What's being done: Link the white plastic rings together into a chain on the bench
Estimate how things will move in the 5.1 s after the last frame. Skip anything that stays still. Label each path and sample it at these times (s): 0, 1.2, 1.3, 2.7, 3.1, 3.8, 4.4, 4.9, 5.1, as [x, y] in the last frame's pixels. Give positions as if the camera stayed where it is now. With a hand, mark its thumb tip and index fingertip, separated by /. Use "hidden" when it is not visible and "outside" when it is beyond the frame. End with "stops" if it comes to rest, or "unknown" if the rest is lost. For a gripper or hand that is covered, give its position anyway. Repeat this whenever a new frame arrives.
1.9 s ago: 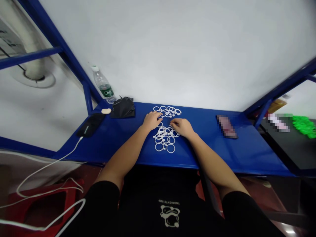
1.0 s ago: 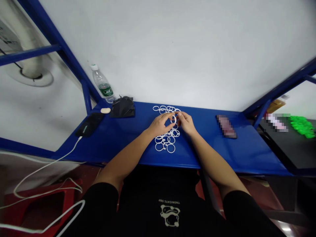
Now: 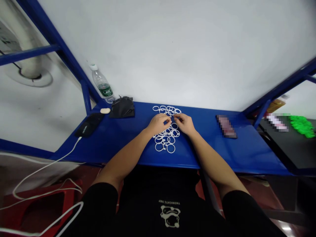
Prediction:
white plastic ring: [178, 111] [171, 119] [171, 119] [173, 125] hidden hidden hidden hidden hidden
white plastic ring: hidden hidden hidden hidden hidden [162, 112] [167, 122] [170, 121] [171, 121]
left hand: [170, 121]/[169, 123] [170, 119]/[171, 119] [170, 119]/[170, 120] [169, 119]/[170, 120] [170, 121]/[169, 124] [162, 114]/[163, 109] [163, 117]/[165, 116] [171, 119]/[172, 116] [171, 119]/[171, 116]
right hand: [175, 118]/[173, 116] [171, 119]/[171, 119] [171, 119]/[170, 119] [177, 120]/[176, 120] [172, 121]/[169, 121] [173, 119]/[171, 119] stops

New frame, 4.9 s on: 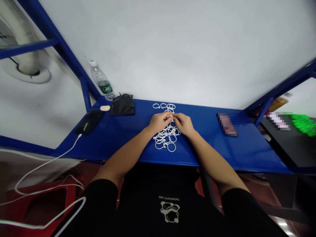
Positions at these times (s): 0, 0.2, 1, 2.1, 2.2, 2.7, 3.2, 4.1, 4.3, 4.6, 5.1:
white plastic ring: hidden hidden hidden [172, 112] [172, 112] [171, 116] [172, 121] hidden hidden hidden hidden
white plastic ring: hidden hidden hidden hidden hidden hidden [166, 112] [166, 114] [165, 116] [166, 118] [168, 121]
left hand: [171, 117]/[173, 114] [171, 117]/[172, 114] [171, 116]/[170, 116] [168, 118]/[169, 115] [168, 119]/[171, 114] [170, 116]/[171, 114] [171, 117]/[173, 118] [165, 117]/[168, 115] [165, 120]/[168, 115] [166, 115]/[169, 115] [166, 121]/[168, 123]
right hand: [173, 117]/[169, 116] [173, 117]/[170, 116] [174, 115]/[172, 115] [174, 116]/[172, 115] [173, 116]/[172, 115] [171, 117]/[168, 115] [174, 116]/[173, 120] [171, 118]/[176, 123] [171, 120]/[172, 123] [172, 118]/[171, 116] [171, 120]/[169, 118]

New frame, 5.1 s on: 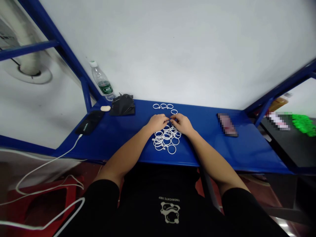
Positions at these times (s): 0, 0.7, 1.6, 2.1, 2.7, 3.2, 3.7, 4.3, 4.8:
white plastic ring: [170, 106] [170, 106] [170, 106] [170, 106] [170, 106] [170, 106] [173, 113] [170, 118] [170, 121]
white plastic ring: [174, 112] [174, 112] [177, 112] [174, 114] [172, 117] [172, 121] [172, 121] hidden hidden
left hand: [166, 121]/[169, 123] [170, 117]/[171, 118] [172, 123]/[172, 125] [170, 120]/[172, 117] [171, 117]/[173, 116] [169, 119]/[171, 119] [166, 113]/[168, 111] [169, 115]/[169, 118] [159, 110]/[161, 105]
right hand: [171, 120]/[170, 119] [172, 119]/[170, 121] [178, 117]/[176, 114] [176, 116]/[175, 117] [173, 117]/[172, 117] [174, 110]/[172, 108] [175, 114]/[173, 113] [171, 116]/[170, 117] [174, 117]/[173, 117]

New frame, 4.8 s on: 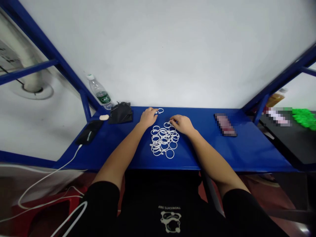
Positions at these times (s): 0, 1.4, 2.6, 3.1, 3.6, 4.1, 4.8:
white plastic ring: [160, 111] [167, 122] [166, 123] [166, 124] hidden hidden hidden
left hand: [156, 115]/[158, 110] [165, 122]/[166, 123] [166, 120]/[166, 121] [165, 122]/[165, 123] [166, 126]/[166, 124] [163, 121]/[164, 114] [169, 123]/[166, 124]

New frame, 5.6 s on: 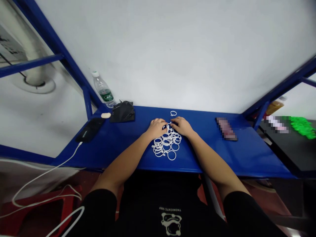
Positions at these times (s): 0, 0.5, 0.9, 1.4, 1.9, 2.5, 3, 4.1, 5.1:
white plastic ring: [168, 125] [169, 123] [170, 123] [171, 120] [173, 116] stops
white plastic ring: hidden hidden hidden [165, 125] [166, 123] [169, 123] [170, 122] stops
white plastic ring: hidden hidden hidden hidden hidden hidden hidden [160, 129] [170, 125]
left hand: [167, 128]/[168, 125] [167, 124]/[168, 123] [167, 124]/[169, 124] [165, 120]/[168, 118] [165, 121]/[166, 123] [168, 123]/[168, 124] [167, 121]/[168, 122] [161, 126]/[159, 127] [168, 126]/[170, 126]

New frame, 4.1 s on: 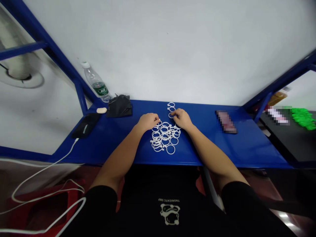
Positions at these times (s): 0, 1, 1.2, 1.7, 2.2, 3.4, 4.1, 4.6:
white plastic ring: [159, 123] [169, 119] [170, 120] [170, 113] hidden hidden hidden hidden
white plastic ring: hidden hidden hidden [163, 123] [167, 115] [177, 104] stops
left hand: [160, 120]/[158, 121] [167, 120]/[169, 120] [168, 120]/[170, 120] [163, 121]/[164, 122] [167, 117]/[166, 119] [163, 123]/[163, 125] [162, 118]/[163, 119] [165, 117]/[166, 116]
right hand: [175, 117]/[170, 116] [170, 119]/[169, 120] [172, 118]/[170, 121] [176, 109]/[176, 106] [169, 116]/[167, 114] [172, 114]/[169, 113] [169, 116]/[167, 115] [170, 117]/[168, 117]

